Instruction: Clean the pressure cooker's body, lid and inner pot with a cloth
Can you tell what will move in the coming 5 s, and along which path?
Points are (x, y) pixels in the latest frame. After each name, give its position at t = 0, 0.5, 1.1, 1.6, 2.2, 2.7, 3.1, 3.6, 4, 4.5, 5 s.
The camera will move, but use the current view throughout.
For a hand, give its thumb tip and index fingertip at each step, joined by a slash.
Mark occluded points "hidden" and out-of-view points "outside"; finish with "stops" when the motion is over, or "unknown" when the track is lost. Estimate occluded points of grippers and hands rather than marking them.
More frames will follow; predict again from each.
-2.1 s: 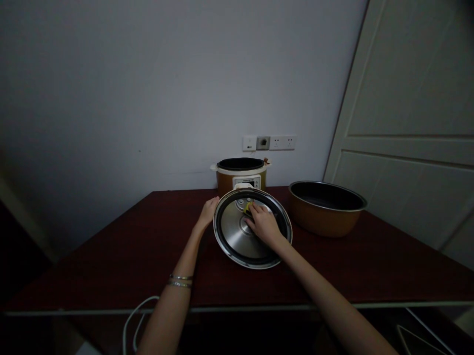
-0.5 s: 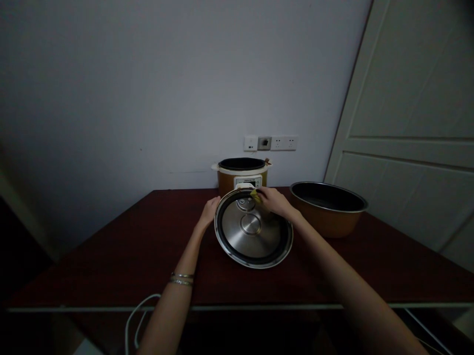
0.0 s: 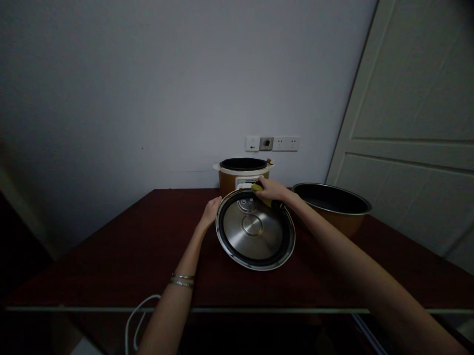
yellow and dark cleaning cloth: (261, 193) (253, 194) (246, 202) (245, 209) (244, 204) (250, 207) (249, 204) (252, 206) (250, 202) (255, 202) (261, 209)
right hand: (254, 192)/(256, 183) (253, 192)/(243, 191) (249, 196)/(245, 198) (249, 213)/(246, 210) (247, 206)/(245, 204) (251, 213)/(248, 212) (251, 210)/(247, 209) (255, 213)/(252, 207) (252, 208)/(248, 203) (259, 202)/(256, 196) (264, 208)/(260, 204)

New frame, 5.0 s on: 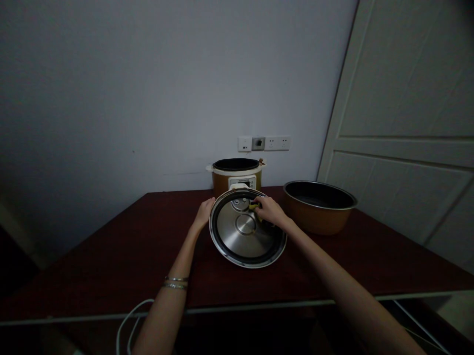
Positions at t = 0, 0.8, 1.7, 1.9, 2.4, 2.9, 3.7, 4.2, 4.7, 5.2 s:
yellow and dark cleaning cloth: (255, 208) (260, 193) (238, 195) (237, 197) (253, 194) (248, 190) (241, 196) (239, 197) (243, 196) (238, 199)
right hand: (257, 207)/(253, 203) (260, 189)/(255, 184) (243, 195)/(238, 193) (242, 199)/(237, 198) (252, 189)/(244, 189) (248, 193)/(244, 188) (243, 195)/(235, 185) (243, 196)/(235, 183) (245, 196)/(240, 192) (241, 195)/(238, 195)

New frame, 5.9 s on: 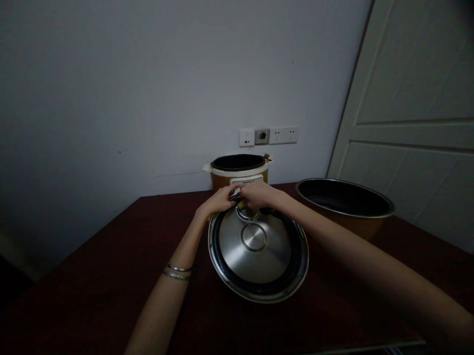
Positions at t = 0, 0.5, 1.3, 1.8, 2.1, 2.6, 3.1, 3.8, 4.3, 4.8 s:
yellow and dark cleaning cloth: (244, 206) (247, 203) (263, 207) (244, 212) (248, 221) (240, 210) (241, 209) (240, 210) (244, 214) (247, 215)
right hand: (250, 201)/(244, 198) (253, 200)/(249, 199) (268, 206)/(266, 205) (247, 219)/(244, 216) (254, 223)/(248, 220) (245, 216)/(243, 216) (244, 214)/(242, 214) (247, 213)/(243, 212) (248, 217)/(245, 216) (251, 219)/(248, 219)

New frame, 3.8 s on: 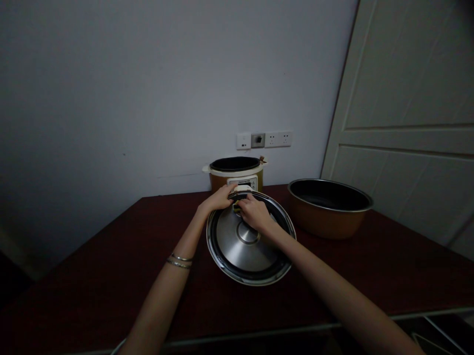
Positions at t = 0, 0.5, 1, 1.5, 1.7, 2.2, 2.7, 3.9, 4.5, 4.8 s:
yellow and dark cleaning cloth: (237, 207) (240, 210) (243, 211) (238, 206) (241, 212) (240, 209) (248, 202) (252, 220) (259, 216) (247, 224)
left hand: (233, 201)/(239, 186) (232, 201)/(239, 186) (233, 201)/(239, 185) (233, 201)/(239, 185) (233, 201)/(239, 185) (233, 201)/(239, 186) (232, 201)/(239, 185) (233, 200)/(236, 182) (204, 197)/(207, 208) (209, 201)/(215, 212)
right hand: (243, 209)/(240, 209) (244, 213)/(241, 212) (247, 215)/(244, 215) (244, 210)/(240, 211) (246, 215)/(243, 215) (243, 216)/(240, 216) (253, 206)/(248, 205) (257, 222)/(251, 220) (257, 212)/(250, 205) (240, 218)/(235, 212)

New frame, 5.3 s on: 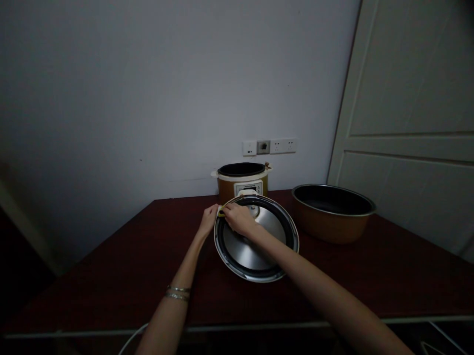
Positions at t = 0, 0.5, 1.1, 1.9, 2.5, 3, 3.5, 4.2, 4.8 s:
yellow and dark cleaning cloth: (223, 212) (224, 257) (265, 279) (268, 196) (291, 228) (269, 280) (258, 262) (269, 202) (257, 192)
right hand: (227, 214)/(224, 212) (229, 256)/(222, 255) (276, 276)/(263, 285) (275, 200)/(267, 198) (294, 239)/(293, 241) (273, 279)/(272, 277) (255, 253)/(244, 249) (271, 207)/(269, 205) (261, 192)/(255, 187)

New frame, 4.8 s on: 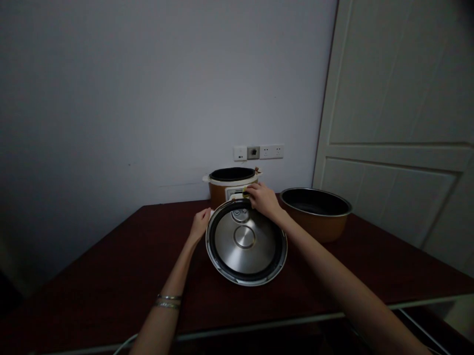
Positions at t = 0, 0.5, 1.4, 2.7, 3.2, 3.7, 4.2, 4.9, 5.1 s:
yellow and dark cleaning cloth: (247, 196) (249, 197) (256, 201) (280, 225) (280, 229) (237, 194) (233, 197) (245, 197) (247, 198)
left hand: (212, 209)/(213, 217) (211, 210)/(214, 217) (211, 210)/(214, 217) (215, 208)/(221, 213) (218, 210)/(224, 212) (218, 210)/(224, 215) (218, 211)/(225, 209) stops
right hand: (251, 196)/(246, 192) (250, 200)/(246, 199) (260, 201)/(253, 199) (282, 231)/(277, 218) (284, 239)/(277, 226) (243, 200)/(235, 193) (237, 201)/(232, 199) (248, 203)/(242, 197) (252, 205)/(245, 198)

